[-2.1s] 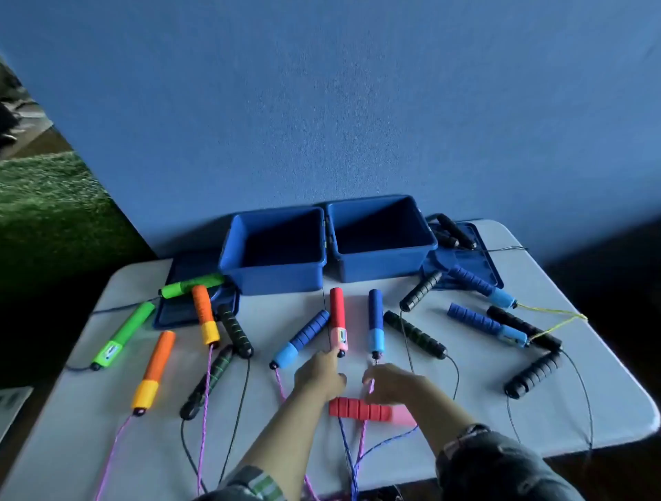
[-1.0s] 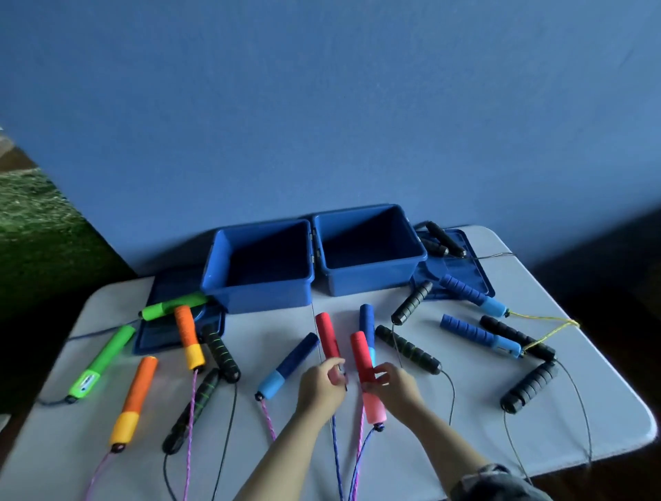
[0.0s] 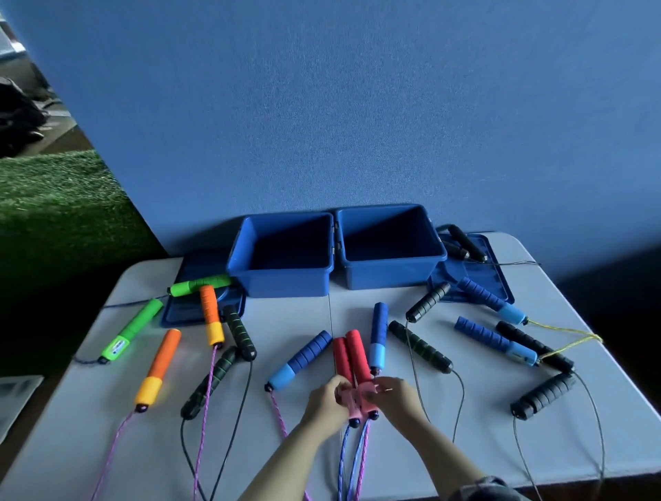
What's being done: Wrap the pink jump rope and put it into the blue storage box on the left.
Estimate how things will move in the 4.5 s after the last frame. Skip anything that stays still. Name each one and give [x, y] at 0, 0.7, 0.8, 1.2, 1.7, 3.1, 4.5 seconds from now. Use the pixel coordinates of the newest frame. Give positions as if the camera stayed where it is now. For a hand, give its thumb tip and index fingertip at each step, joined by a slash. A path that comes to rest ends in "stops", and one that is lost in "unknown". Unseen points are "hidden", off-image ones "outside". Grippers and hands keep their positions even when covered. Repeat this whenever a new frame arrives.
pink jump rope with red grips and blue cord: [355, 378] [354, 358] [351, 356] [351, 357] [334, 348] [337, 323] [327, 321]
left hand: [354, 404]/[354, 394] [353, 391]/[351, 375] [345, 389]/[344, 370] [339, 382]/[358, 334] [337, 352]/[341, 323] [348, 344]/[355, 324] [336, 341]/[347, 325]
right hand: [363, 398]/[364, 396] [366, 400]/[369, 357] [364, 400]/[364, 359] [374, 383]/[356, 354] [360, 364]/[358, 330] [366, 313]/[360, 301] [352, 303]/[344, 301]

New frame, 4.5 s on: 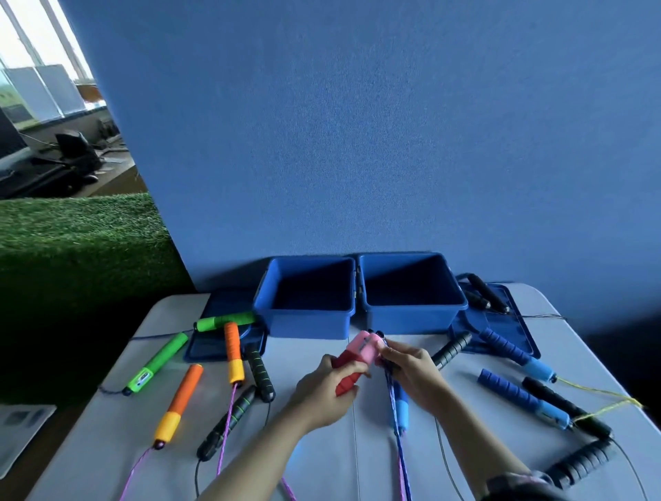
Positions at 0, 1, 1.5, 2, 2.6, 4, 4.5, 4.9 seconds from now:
pink jump rope with red grips and blue cord: [350, 365] [293, 305] [301, 320] [343, 370] [302, 289] [335, 336] [301, 294] [314, 332]
left hand: [358, 386]/[369, 370] [310, 304]/[308, 298] [308, 340]/[316, 324] [349, 378]/[352, 331] [300, 287]/[290, 280] [334, 341]/[336, 308] [309, 297]/[288, 292] [323, 331]/[304, 306]
right hand: [375, 348]/[367, 345] [349, 362]/[349, 374] [372, 310]/[375, 318] [373, 325]/[376, 330] [351, 369]/[340, 385] [372, 315]/[364, 327] [349, 365]/[344, 378] [360, 343]/[355, 353]

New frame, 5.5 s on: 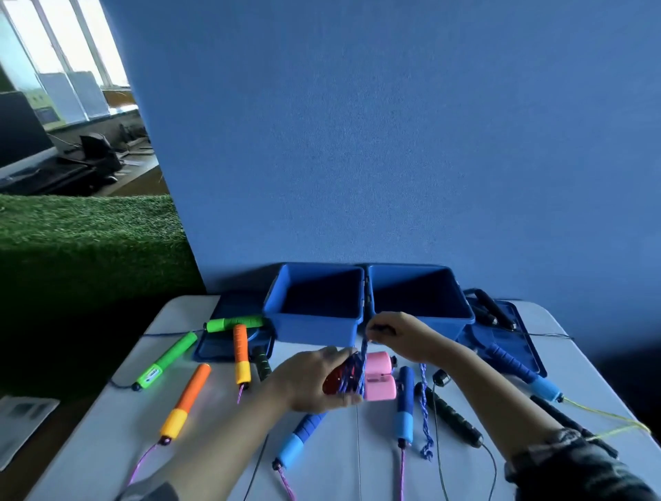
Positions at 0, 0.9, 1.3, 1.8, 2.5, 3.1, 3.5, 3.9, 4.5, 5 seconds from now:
pink jump rope with red grips and blue cord: [349, 376] [292, 304] [322, 365] [338, 367] [317, 336] [344, 365] [350, 360] stops
left hand: [360, 395]/[355, 344] [305, 311]/[280, 283] [326, 371]/[325, 335] [346, 384]/[342, 334] [328, 339]/[308, 314] [356, 375]/[349, 330] [371, 371]/[353, 327] [368, 364]/[350, 328] [357, 350]/[337, 338] [366, 349]/[343, 341]
right hand: [368, 335]/[367, 339] [352, 370]/[351, 389] [357, 338]/[360, 354] [375, 346]/[377, 360] [359, 370]/[366, 381] [367, 355]/[368, 332] [365, 348]/[363, 341] [364, 348]/[366, 346] [373, 346]/[367, 347] [363, 345]/[366, 346]

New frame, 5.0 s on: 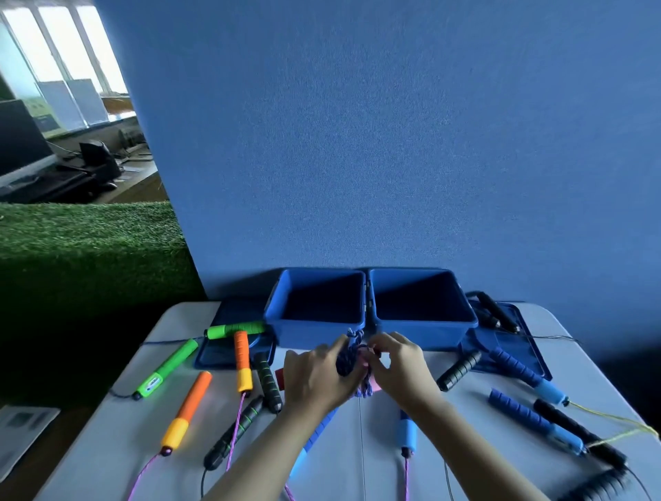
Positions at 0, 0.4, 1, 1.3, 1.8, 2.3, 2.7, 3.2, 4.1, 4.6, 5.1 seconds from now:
pink jump rope with red grips and blue cord: [351, 364] [351, 364] [352, 371] [352, 377] [347, 373] [347, 372] [345, 367] [343, 368] [353, 356] [355, 355] [361, 356]
left hand: [369, 356]/[345, 347] [369, 357]/[350, 337] [357, 355]/[368, 340] [362, 366]/[363, 348] [357, 365]/[354, 340] [358, 363]/[354, 337] [366, 369]/[344, 335] [346, 366]/[344, 342] [360, 335]/[355, 319] [366, 322]/[355, 318] [368, 317]/[358, 315]
right hand: [366, 352]/[369, 352] [381, 350]/[377, 350] [378, 351]/[377, 350] [375, 360]/[371, 357] [371, 351]/[369, 353] [368, 355]/[368, 351] [368, 352]/[362, 347] [365, 365]/[354, 362] [378, 333]/[373, 338] [375, 330]/[377, 325] [385, 334]/[376, 334]

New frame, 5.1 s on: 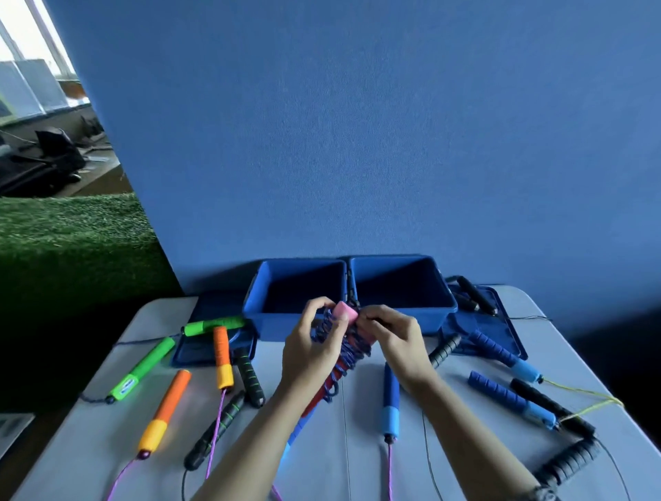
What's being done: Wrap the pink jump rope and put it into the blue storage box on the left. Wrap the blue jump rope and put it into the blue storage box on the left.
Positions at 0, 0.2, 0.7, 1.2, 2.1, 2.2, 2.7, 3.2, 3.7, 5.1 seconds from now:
pink jump rope with red grips and blue cord: [340, 349] [335, 344] [348, 349] [350, 351] [358, 328] [346, 317] [281, 279] [274, 303] [273, 298] [280, 301]
blue jump rope with pink cord: [391, 401] [391, 401] [391, 401] [391, 401] [391, 401] [391, 401] [391, 401] [391, 401] [391, 401] [342, 418]
left hand: [346, 310]/[336, 308] [340, 305]/[329, 302] [338, 311]/[336, 303] [339, 309]/[340, 305] [349, 309]/[340, 293] [330, 305]/[322, 289] [248, 305]/[248, 295] [248, 309]/[248, 299] [251, 310]/[239, 300] [330, 433]/[325, 419]
right hand: [363, 325]/[355, 326] [357, 328]/[348, 305] [345, 382]/[364, 302] [338, 409]/[367, 303] [363, 382]/[363, 295] [347, 368]/[351, 287] [269, 306]/[287, 261] [267, 321]/[277, 289] [279, 306]/[284, 295] [364, 434]/[363, 408]

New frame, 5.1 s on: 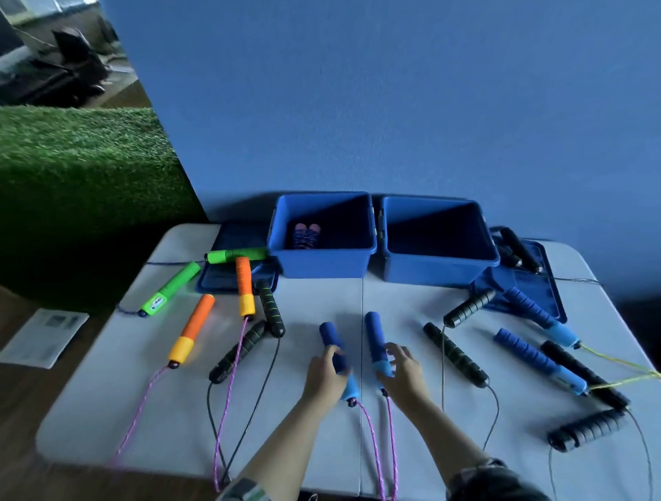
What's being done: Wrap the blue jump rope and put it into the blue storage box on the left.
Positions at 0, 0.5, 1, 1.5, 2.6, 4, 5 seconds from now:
blue jump rope with pink cord: [359, 357] [350, 361] [345, 366] [334, 342] [336, 289] [332, 243] [345, 275]
left hand: [346, 370]/[342, 356] [324, 365]/[341, 337] [349, 378]/[337, 344] [328, 356]/[335, 325] [338, 300]/[351, 291] [339, 242]/[335, 211] [336, 290]/[340, 236]
right hand: [381, 375]/[381, 351] [359, 411]/[362, 358] [391, 363]/[387, 371] [366, 339]/[364, 346] [383, 284]/[384, 295] [338, 283]/[338, 304] [367, 239]/[363, 238]

